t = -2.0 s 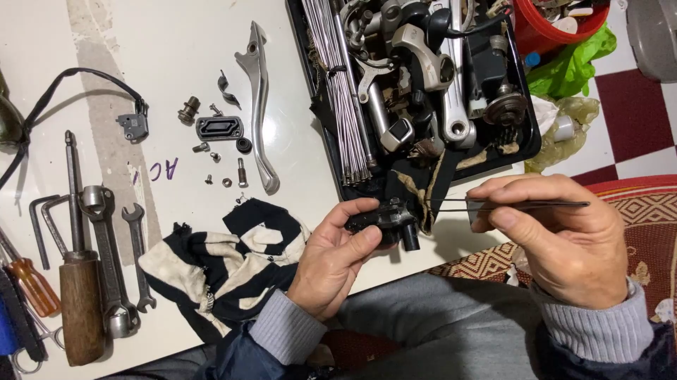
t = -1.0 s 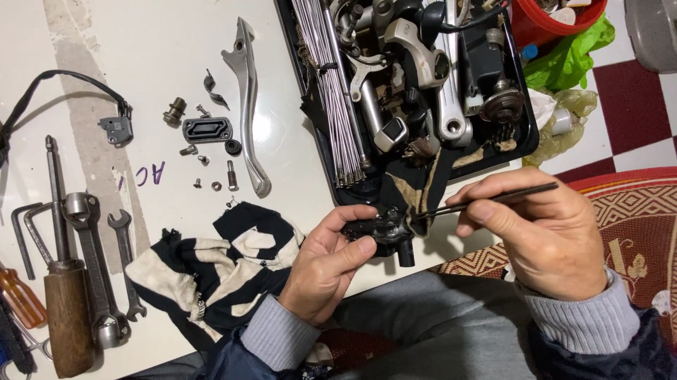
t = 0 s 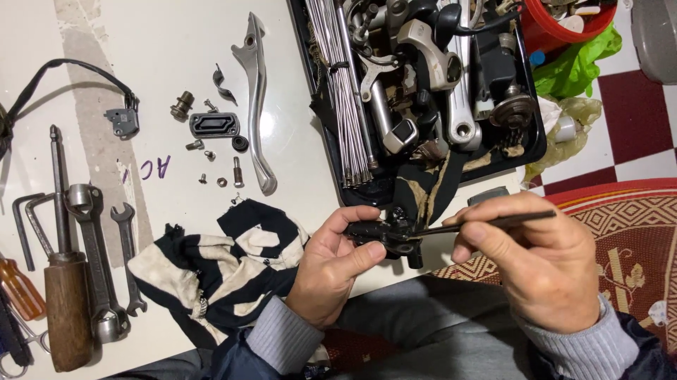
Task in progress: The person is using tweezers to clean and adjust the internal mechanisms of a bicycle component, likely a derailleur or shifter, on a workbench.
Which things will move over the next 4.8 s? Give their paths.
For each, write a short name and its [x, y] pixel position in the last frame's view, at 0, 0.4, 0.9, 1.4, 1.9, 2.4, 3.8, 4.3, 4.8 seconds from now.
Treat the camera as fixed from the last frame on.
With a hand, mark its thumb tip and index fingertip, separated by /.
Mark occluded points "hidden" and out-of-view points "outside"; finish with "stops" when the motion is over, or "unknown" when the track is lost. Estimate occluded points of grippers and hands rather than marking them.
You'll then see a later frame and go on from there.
long metal tweezers: [482, 223] [483, 241] [484, 227] [482, 223] [487, 233] [484, 238] [496, 240] [480, 256] [481, 255]
left hand: [379, 255]/[378, 214] [380, 252]/[380, 218] [379, 253]/[377, 217] [377, 250]/[376, 214] [377, 248]/[383, 214] [376, 247]/[381, 210] [363, 227]/[385, 213] [363, 223]/[390, 221] [361, 219]/[385, 221]
right hand: [474, 233]/[471, 218] [465, 254]/[467, 236] [478, 235]/[479, 224] [474, 231]/[476, 218] [473, 244]/[482, 231] [467, 247]/[474, 236] [479, 255]/[493, 238] [458, 268]/[465, 255] [460, 266]/[467, 255]

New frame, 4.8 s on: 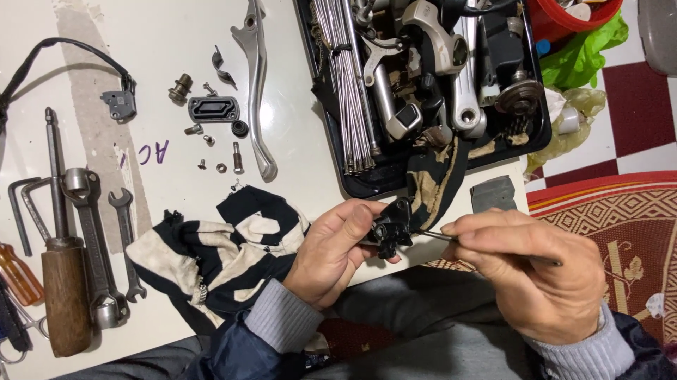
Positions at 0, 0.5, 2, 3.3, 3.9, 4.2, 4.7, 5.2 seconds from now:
black brake master cylinder body: [390, 228] [393, 228] [382, 243] [385, 225] [377, 216] [377, 213] [386, 223] [396, 231]
long metal tweezers: [487, 247] [526, 234] [510, 219] [489, 224] [494, 226] [491, 231] [527, 209] [512, 219]
left hand: [362, 210]/[387, 212] [366, 213]/[393, 210] [364, 223]/[396, 201] [359, 210]/[381, 207] [350, 203]/[375, 200] [350, 201]/[373, 201] [364, 210]/[385, 206] [379, 221]/[400, 204]
right hand: [464, 258]/[473, 247] [505, 252]/[519, 230] [502, 231]/[500, 211] [471, 240]/[471, 221] [486, 244]/[479, 223] [479, 248]/[475, 233] [522, 216]/[527, 200] [508, 226]/[512, 209]

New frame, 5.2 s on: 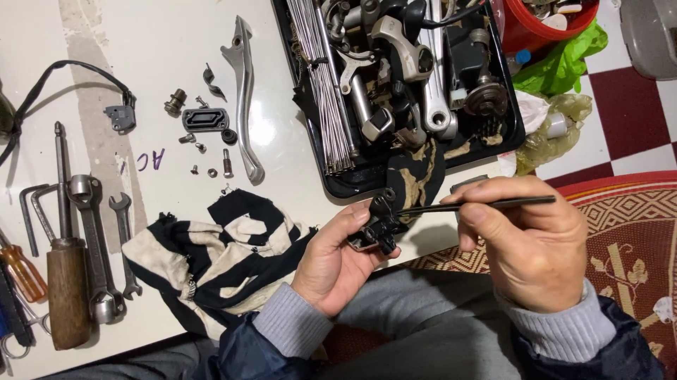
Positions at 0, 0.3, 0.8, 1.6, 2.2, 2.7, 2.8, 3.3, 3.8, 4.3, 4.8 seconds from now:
black brake master cylinder body: [379, 225] [383, 223] [382, 224] [381, 226] [384, 226] [384, 232] [382, 231] [382, 233] [380, 235] stops
long metal tweezers: [476, 206] [499, 204] [497, 213] [492, 209] [494, 210] [467, 224] [466, 218] [464, 234] [465, 229] [505, 203] [472, 229]
left hand: [361, 216]/[383, 200] [363, 216]/[383, 203] [362, 215]/[385, 202] [362, 216]/[385, 205] [366, 218]/[382, 207] [362, 217]/[380, 214] [361, 220]/[378, 214] [364, 222]/[379, 215] [363, 224]/[380, 214] [363, 231]/[376, 218] [360, 228]/[374, 216]
right hand: [473, 212]/[475, 197] [500, 215]/[503, 196] [497, 226]/[498, 211] [484, 221]/[489, 203] [487, 217]/[497, 205] [454, 234]/[457, 224] [457, 232]/[460, 220] [440, 244]/[443, 239] [453, 241]/[452, 229] [503, 206]/[511, 192] [461, 241]/[467, 230]

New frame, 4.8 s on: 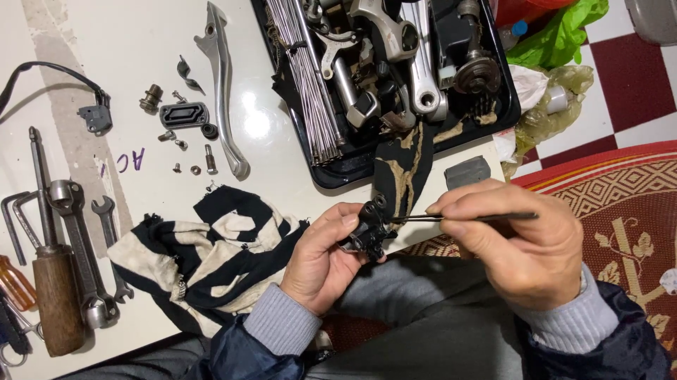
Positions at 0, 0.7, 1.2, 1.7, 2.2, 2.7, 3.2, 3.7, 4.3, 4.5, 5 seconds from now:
long metal tweezers: [463, 217] [452, 235] [458, 227] [483, 206] [479, 206] [484, 197] [467, 196] [475, 193] [453, 208] [467, 195] [476, 189]
left hand: [350, 220]/[365, 207] [350, 213]/[368, 208] [353, 219]/[368, 211] [350, 217]/[369, 207] [348, 213]/[368, 209] [348, 211]/[369, 209] [342, 210]/[376, 192] [343, 210]/[375, 198] [342, 207]/[372, 198] [347, 211]/[381, 193] [359, 219]/[378, 201]
right hand: [453, 230]/[458, 219] [433, 246]/[438, 240] [446, 238]/[446, 228] [479, 213]/[485, 199] [474, 219]/[482, 199] [479, 210]/[487, 190] [456, 208]/[458, 190] [463, 207]/[468, 188] [448, 223]/[446, 209] [463, 205]/[466, 190] [478, 192]/[480, 175]

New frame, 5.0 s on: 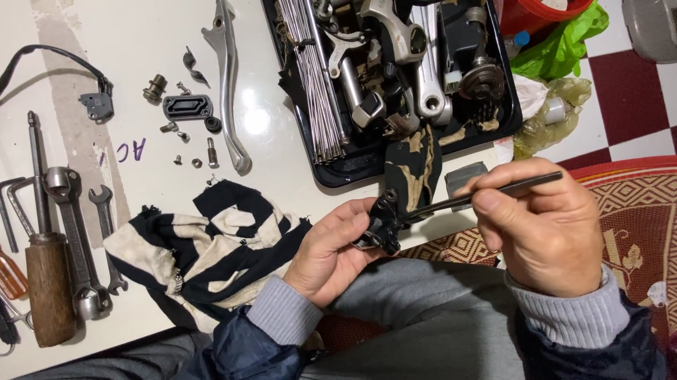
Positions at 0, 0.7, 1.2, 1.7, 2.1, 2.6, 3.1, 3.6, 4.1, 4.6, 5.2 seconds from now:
black brake master cylinder body: [381, 225] [386, 223] [380, 228] [380, 231] [381, 233] [383, 235] [380, 233] [377, 230] [371, 223] [364, 227] [364, 230]
long metal tweezers: [483, 194] [471, 211] [469, 221] [457, 242] [469, 216] [469, 223] [498, 187] [491, 192] [496, 187] [495, 186] [489, 190]
left hand: [363, 220]/[381, 202] [367, 226]/[375, 204] [359, 219]/[379, 207] [359, 220]/[380, 211] [362, 228]/[373, 213] [363, 226]/[379, 214] [360, 229]/[369, 216] [358, 226]/[369, 211] [340, 212]/[368, 204] [331, 192]/[369, 209] [320, 192]/[374, 212]
right hand: [484, 198]/[487, 180] [461, 220]/[463, 208] [454, 229]/[462, 222] [441, 250]/[448, 246] [461, 225]/[464, 215] [454, 232]/[463, 224] [509, 184]/[511, 172] [499, 193]/[501, 178] [501, 189]/[505, 174] [502, 187]/[504, 172] [498, 187]/[498, 173]

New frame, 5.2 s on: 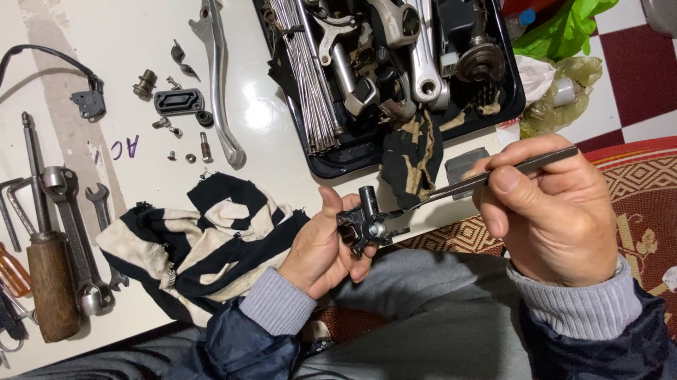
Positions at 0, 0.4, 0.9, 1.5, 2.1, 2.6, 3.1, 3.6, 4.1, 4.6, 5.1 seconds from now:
black brake master cylinder body: [366, 223] [370, 223] [372, 223] [380, 220] [381, 218] [376, 213] stops
long metal tweezers: [493, 178] [496, 178] [477, 206] [501, 191] [499, 191] [492, 189] [509, 190] [483, 192] [463, 211] [466, 194] [435, 235]
left hand: [320, 185]/[376, 204] [327, 184]/[375, 209] [341, 186]/[377, 209] [349, 195]/[386, 211] [351, 195]/[386, 206] [355, 194]/[380, 200] [355, 203]/[378, 202] [356, 204]/[380, 201] [361, 200]/[375, 204] [383, 229]/[384, 197] [378, 216]/[384, 210]
right hand: [503, 175]/[502, 160] [511, 176]/[507, 159] [474, 215]/[480, 196] [506, 194]/[513, 176] [501, 193]/[507, 178] [503, 187]/[504, 172] [514, 195]/[519, 175] [478, 199]/[485, 181] [451, 225]/[459, 210] [457, 201]/[460, 189] [427, 241]/[430, 239]

